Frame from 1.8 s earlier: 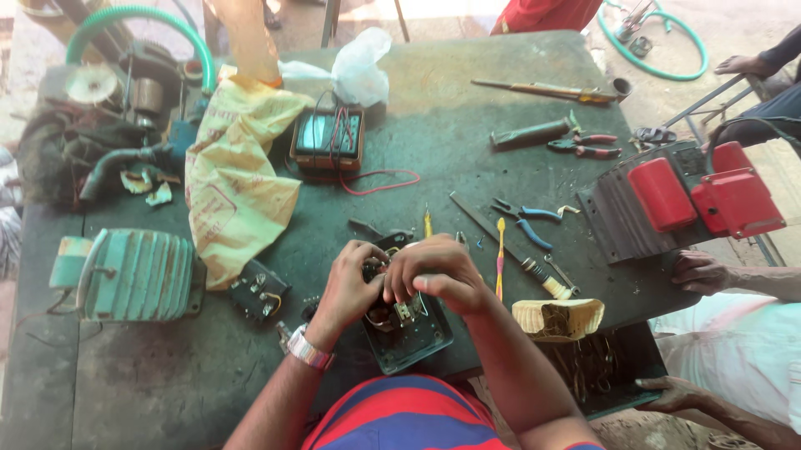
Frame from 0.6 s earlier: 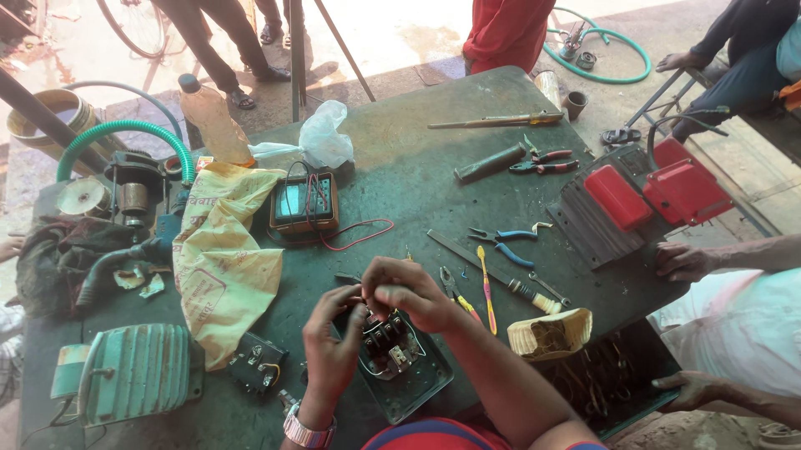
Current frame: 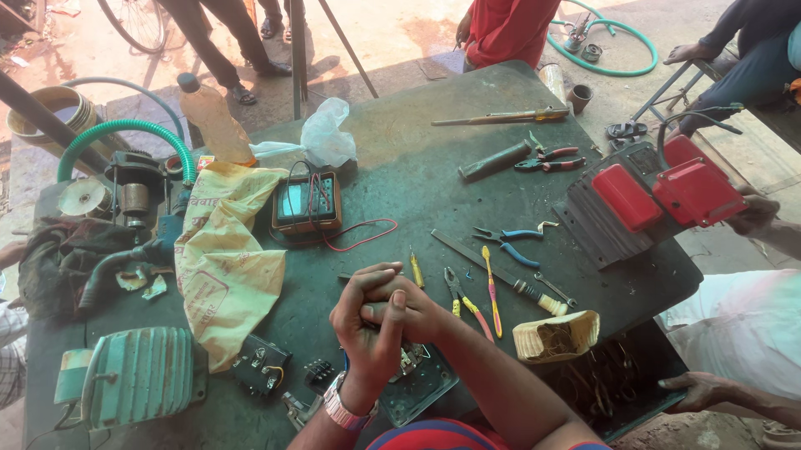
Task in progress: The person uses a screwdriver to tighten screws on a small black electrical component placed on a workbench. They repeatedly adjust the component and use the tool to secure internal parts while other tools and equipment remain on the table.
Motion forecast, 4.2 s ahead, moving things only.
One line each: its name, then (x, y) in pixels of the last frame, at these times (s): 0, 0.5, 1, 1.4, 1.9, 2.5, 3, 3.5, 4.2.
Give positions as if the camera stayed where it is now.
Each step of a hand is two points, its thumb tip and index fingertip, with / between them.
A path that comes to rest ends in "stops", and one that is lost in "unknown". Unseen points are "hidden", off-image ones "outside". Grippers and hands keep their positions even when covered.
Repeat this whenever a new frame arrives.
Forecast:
black electrical starter box: (407, 373) (407, 373) (407, 373) (407, 373) (407, 373) (407, 373) (390, 346) (405, 339) (398, 335)
green-handled screwdriver: hidden hidden hidden hidden hidden (421, 282) (451, 335) (464, 330) (436, 389)
left hand: (401, 294)/(392, 270) (403, 291)/(401, 271) (409, 293)/(425, 280) (407, 288)/(388, 260) (397, 283)/(404, 272) (392, 299)/(388, 261) (381, 395)/(365, 406) (420, 397)/(415, 395) (332, 403)/(319, 394)
right hand: (368, 312)/(356, 315) (422, 291)/(419, 270) (398, 279)/(387, 286) (380, 307)/(363, 303) (375, 299)/(368, 298) (398, 270)/(401, 281) (431, 334)/(436, 315) (459, 331)/(451, 305) (411, 386)/(406, 368)

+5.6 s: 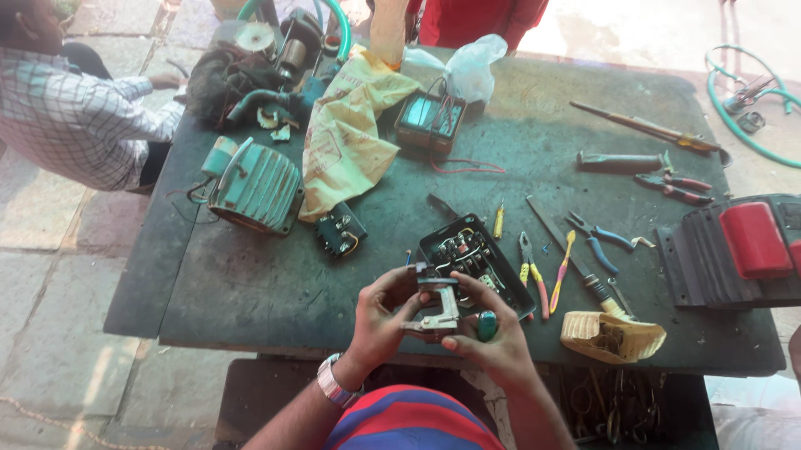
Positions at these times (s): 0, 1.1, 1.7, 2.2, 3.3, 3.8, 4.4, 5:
black electrical starter box: (476, 269) (441, 279) (455, 286) stops
green-handled screwdriver: (486, 324) (554, 340) (480, 315) (477, 317) (655, 383) (606, 313) (545, 302) (524, 290)
black and metal contactor part: (433, 300) (523, 311) (467, 301) stops
left hand: (427, 297)/(425, 269) (411, 300)/(397, 304) (422, 328)/(405, 335) (437, 308)/(429, 282) (412, 391)/(369, 408) (436, 295)/(405, 307) (457, 327)/(437, 293) (465, 335)/(471, 287)
right hand: (442, 344)/(454, 274) (514, 349)/(537, 292) (469, 330)/(460, 276) (474, 330)/(457, 276) (737, 393)/(685, 410) (663, 308)/(598, 331) (601, 297)/(548, 311) (578, 280)/(534, 297)

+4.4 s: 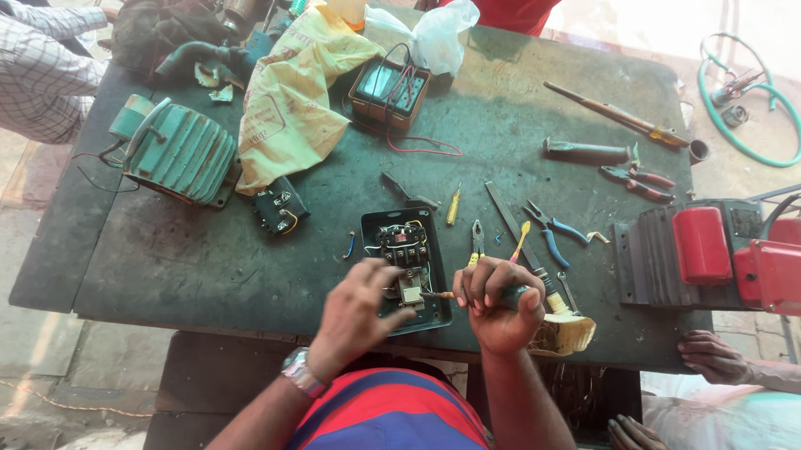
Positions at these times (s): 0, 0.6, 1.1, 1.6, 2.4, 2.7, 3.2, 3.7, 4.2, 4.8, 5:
green-handled screwdriver: (488, 296) (467, 283) (447, 280) (454, 277) (437, 278) (442, 279) (435, 277) stops
left hand: (406, 311)/(389, 276) (414, 320)/(424, 272) (414, 319)/(425, 278) (413, 321)/(425, 275) (414, 322)/(421, 271) (414, 318)/(419, 268) (412, 318)/(419, 266) (418, 319)/(416, 267) (417, 318)/(414, 265) (414, 320)/(407, 264) (414, 317)/(406, 266)
right hand: (542, 297)/(492, 305) (520, 278)/(479, 289) (488, 267)/(460, 278) (489, 273)/(455, 265) (448, 274)/(454, 249) (447, 281)/(449, 256) (433, 290)/(431, 260) (436, 295)/(434, 265) (437, 289)/(440, 261) (427, 297)/(432, 262) (434, 291)/(435, 259)

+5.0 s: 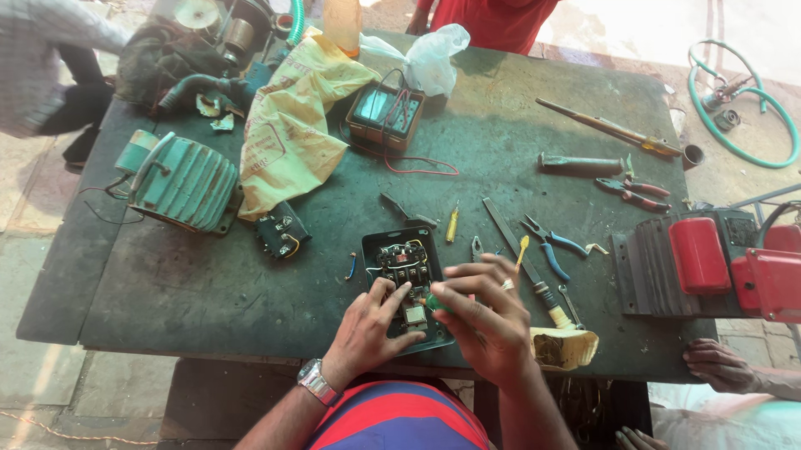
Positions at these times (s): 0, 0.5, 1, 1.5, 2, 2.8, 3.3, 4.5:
green-handled screwdriver: (436, 301) (431, 299) (434, 309) (437, 320) (440, 332) hidden hidden hidden
left hand: (417, 334)/(407, 284) (398, 298)/(400, 286) (399, 299)/(399, 288) (400, 302)/(400, 288) (398, 306)/(402, 287) (399, 303)/(401, 296) (391, 298)/(393, 289) (457, 322)/(467, 297)
right hand: (434, 311)/(433, 280) (438, 313)/(429, 283) (438, 314)/(427, 291) (439, 311)/(424, 291) (433, 346)/(428, 344) (453, 281)/(437, 302) (432, 301)/(425, 314) (415, 323)/(398, 293)

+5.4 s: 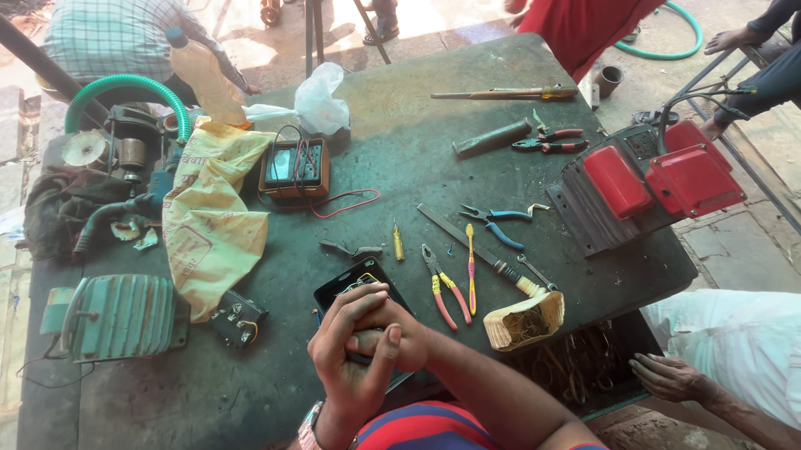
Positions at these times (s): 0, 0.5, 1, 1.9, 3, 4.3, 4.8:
black electrical starter box: (363, 312) (363, 312) (363, 312) (378, 323) (387, 324) stops
green-handled screwdriver: hidden hidden hidden (439, 338) (447, 313) (481, 353) (485, 341)
left hand: (393, 325)/(380, 294) (388, 342)/(390, 315) (407, 341)/(410, 300) (324, 300)/(321, 283) (348, 351)/(345, 344) (394, 347)/(386, 348) (366, 348)/(361, 351)
right hand: (353, 347)/(343, 349) (363, 367)/(346, 360) (368, 340)/(362, 320) (431, 340)/(430, 320) (441, 311)/(441, 299) (456, 328)/(452, 323) (466, 332)/(472, 333)

